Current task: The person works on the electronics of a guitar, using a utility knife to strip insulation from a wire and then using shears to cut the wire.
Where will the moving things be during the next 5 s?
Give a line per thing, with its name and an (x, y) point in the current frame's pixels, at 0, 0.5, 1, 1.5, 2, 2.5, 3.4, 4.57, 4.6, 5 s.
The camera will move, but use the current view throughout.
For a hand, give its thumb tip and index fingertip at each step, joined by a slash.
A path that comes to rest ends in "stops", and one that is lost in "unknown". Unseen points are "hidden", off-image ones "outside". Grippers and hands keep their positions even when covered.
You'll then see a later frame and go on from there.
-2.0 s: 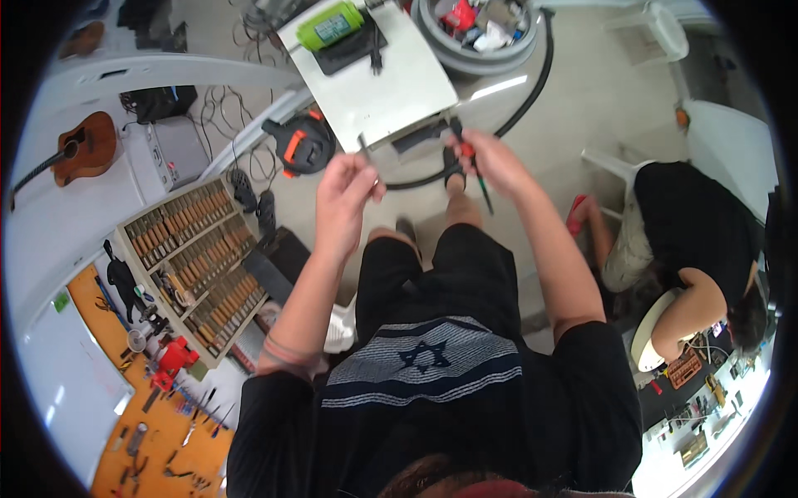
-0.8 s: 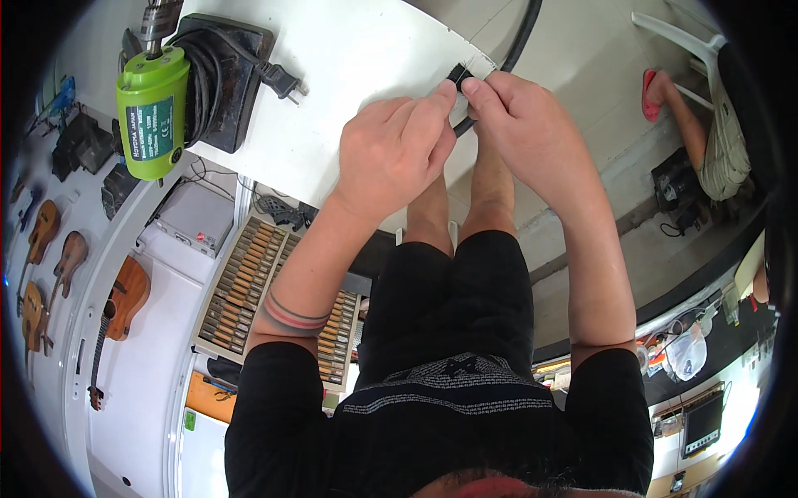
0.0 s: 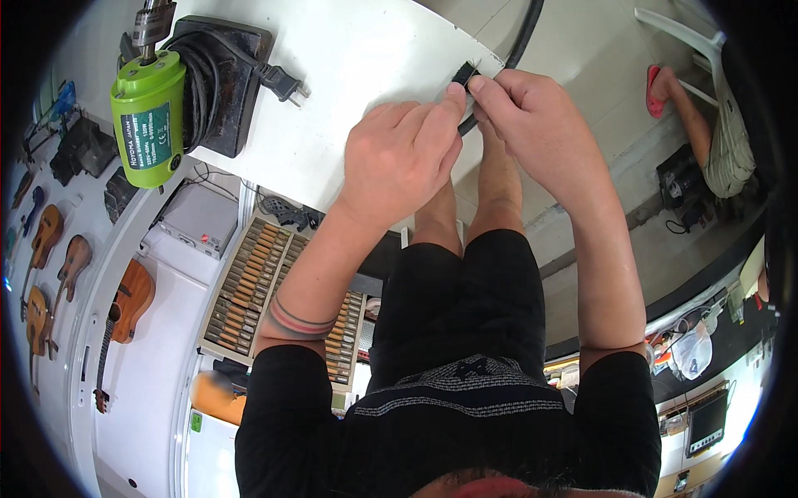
left hand: (439, 116)/(460, 89) (434, 118)/(456, 92) (433, 115)/(458, 87) (438, 113)/(460, 89) (453, 110)/(468, 75) (439, 129)/(452, 93) (444, 103)/(468, 84) (438, 102)/(455, 91) (436, 105)/(452, 94) (439, 101)/(443, 91)
right hand: (478, 82)/(494, 119) (476, 82)/(492, 117) (477, 82)/(487, 115) (477, 80)/(482, 113) stops

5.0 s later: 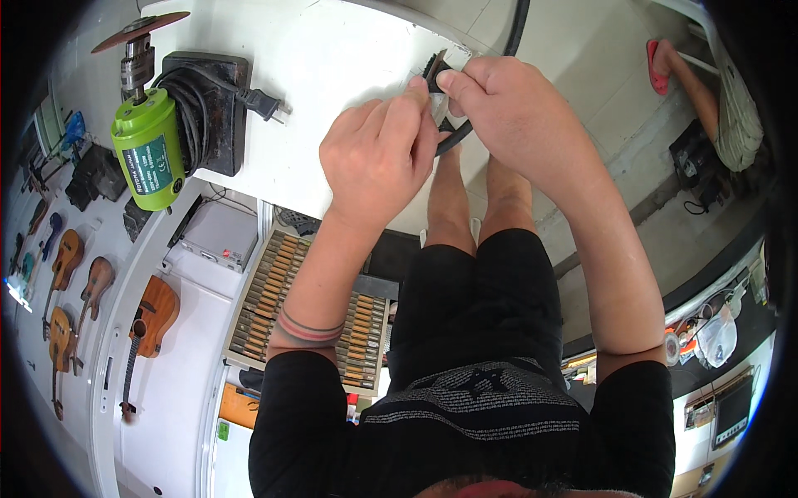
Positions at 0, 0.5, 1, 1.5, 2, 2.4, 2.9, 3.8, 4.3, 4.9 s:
thin metal utility knife blade: (429, 68) (401, 130) (406, 135) (403, 136) hidden hidden hidden hidden hidden hidden
left hand: (420, 101)/(420, 91) (413, 101)/(408, 105) (411, 104)/(412, 103) (414, 112)/(417, 94) (413, 114)/(434, 82) (414, 114)/(435, 82) (419, 109)/(442, 76) (422, 119)/(441, 87) (422, 120)/(438, 88) (427, 104)/(443, 77)

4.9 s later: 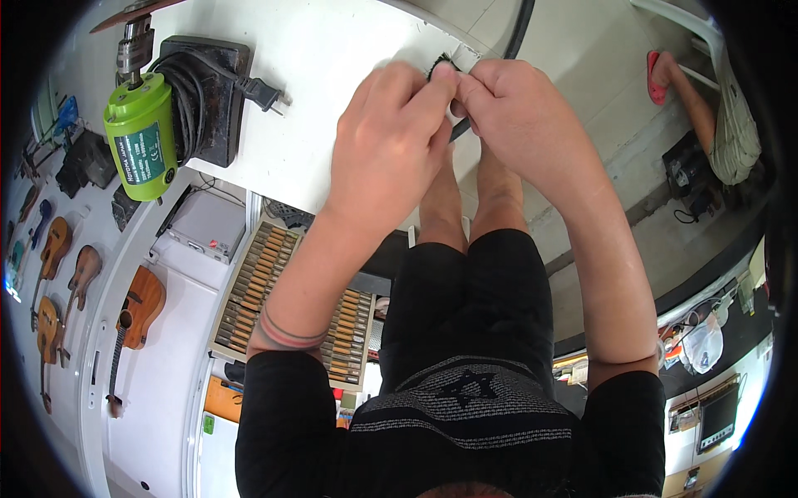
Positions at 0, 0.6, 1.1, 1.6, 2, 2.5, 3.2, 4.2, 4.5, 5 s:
small black brush with red ferrule: (444, 62) (441, 67) (444, 65) (445, 62) (446, 73) (444, 77) (490, 57) (634, 64) (655, 35) hidden
left hand: (430, 104)/(449, 78) (423, 107)/(443, 84) (427, 104)/(446, 85) (429, 101)/(449, 79) (422, 120)/(438, 100) (413, 133)/(428, 113) (364, 173)/(361, 146) outside unknown
right hand: (460, 79)/(469, 107) (458, 75)/(469, 104) (459, 77)/(472, 107) (460, 77)/(471, 105) (459, 79)/(470, 107) (457, 78)/(470, 104) (491, 66)/(485, 100) (613, 31)/(614, 62) outside/(627, 31) unknown

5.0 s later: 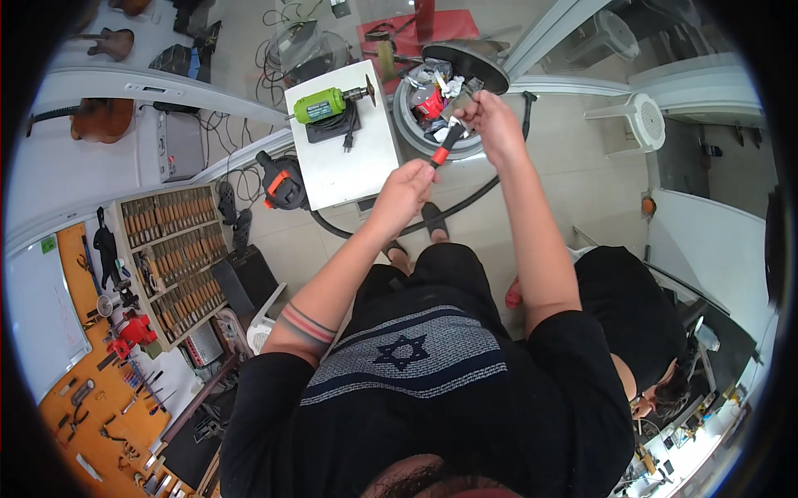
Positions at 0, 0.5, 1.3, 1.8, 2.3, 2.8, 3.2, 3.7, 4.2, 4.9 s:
small black brush with red ferrule: (441, 153) (448, 137) (438, 128) (439, 131) (452, 126) (407, 132) (325, 177) (264, 356) (254, 393) (260, 433)
left hand: (431, 167)/(437, 182) (428, 148)/(435, 165) (420, 138)/(430, 156) (415, 135)/(430, 158) (424, 131)/(436, 159) (396, 148)/(424, 156) (343, 193)/(362, 184) (248, 371)/(236, 358) (253, 404)/(249, 399) (257, 442)/(255, 442)
right hand: (480, 92)/(467, 91) (467, 119)/(458, 112) (495, 86)/(481, 81) (489, 86)/(474, 80) (497, 82)/(455, 74) (455, 41)/(434, 10) (293, 164)/(282, 171) (255, 347)/(265, 340) (256, 388)/(256, 378) (257, 426)/(260, 420)

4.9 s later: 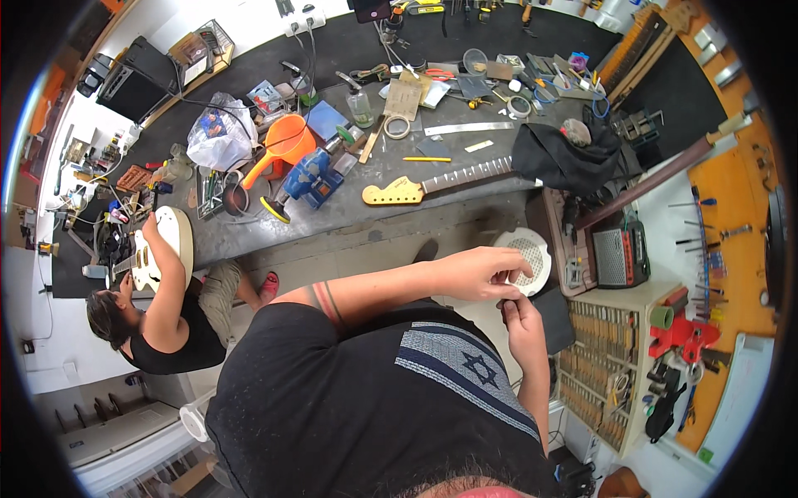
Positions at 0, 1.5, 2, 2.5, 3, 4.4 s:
small black brush with red ferrule: (505, 294) (537, 341) (398, 492) (308, 490) (294, 485) (306, 475)
orange and gray handled scissors: (436, 73) (450, 62) outside outside outside (311, 493)
left hand: (511, 292)/(519, 284) (446, 59)/(438, 50) (494, 445)/(514, 441) (354, 493)/(350, 495) (309, 482)/(310, 478) (321, 467)/(317, 468)
right hand: (508, 301)/(502, 304) (559, 330)/(550, 322) (419, 497)/(410, 494) outside/(317, 497) (294, 486)/(293, 482) (307, 475)/(305, 471)

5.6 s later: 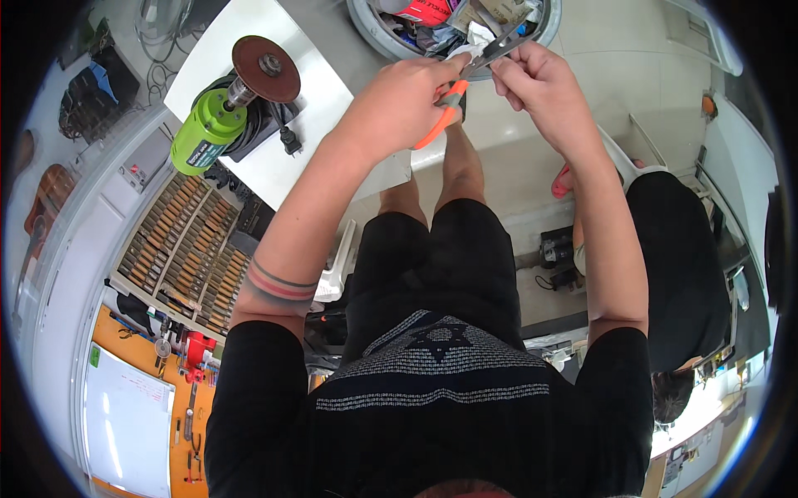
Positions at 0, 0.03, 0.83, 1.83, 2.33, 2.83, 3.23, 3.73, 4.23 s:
small black brush with red ferrule: (496, 51) (495, 52) (501, 41) (502, 41) (496, 45) (500, 46) (500, 47) (501, 46) (528, 38)
orange and gray handled scissors: (460, 82) (462, 81) (466, 71) (447, 67) (465, 75) (469, 75) (469, 75) (460, 67) (460, 88)
left hand: (448, 108)/(470, 52) (448, 107)/(470, 52) (454, 98)/(468, 52) (445, 89)/(456, 50) (453, 104)/(466, 51) (457, 97)/(473, 50) (451, 101)/(470, 55) (457, 90)/(466, 38) (488, 92)/(472, 93)
right hand: (495, 59)/(499, 73) (493, 60)/(498, 74) (493, 48)/(505, 65) (502, 44)/(504, 58) (494, 53)/(498, 61) (496, 54)/(503, 66) (496, 56)/(502, 66) (495, 52)/(504, 64) (499, 31)/(505, 33)

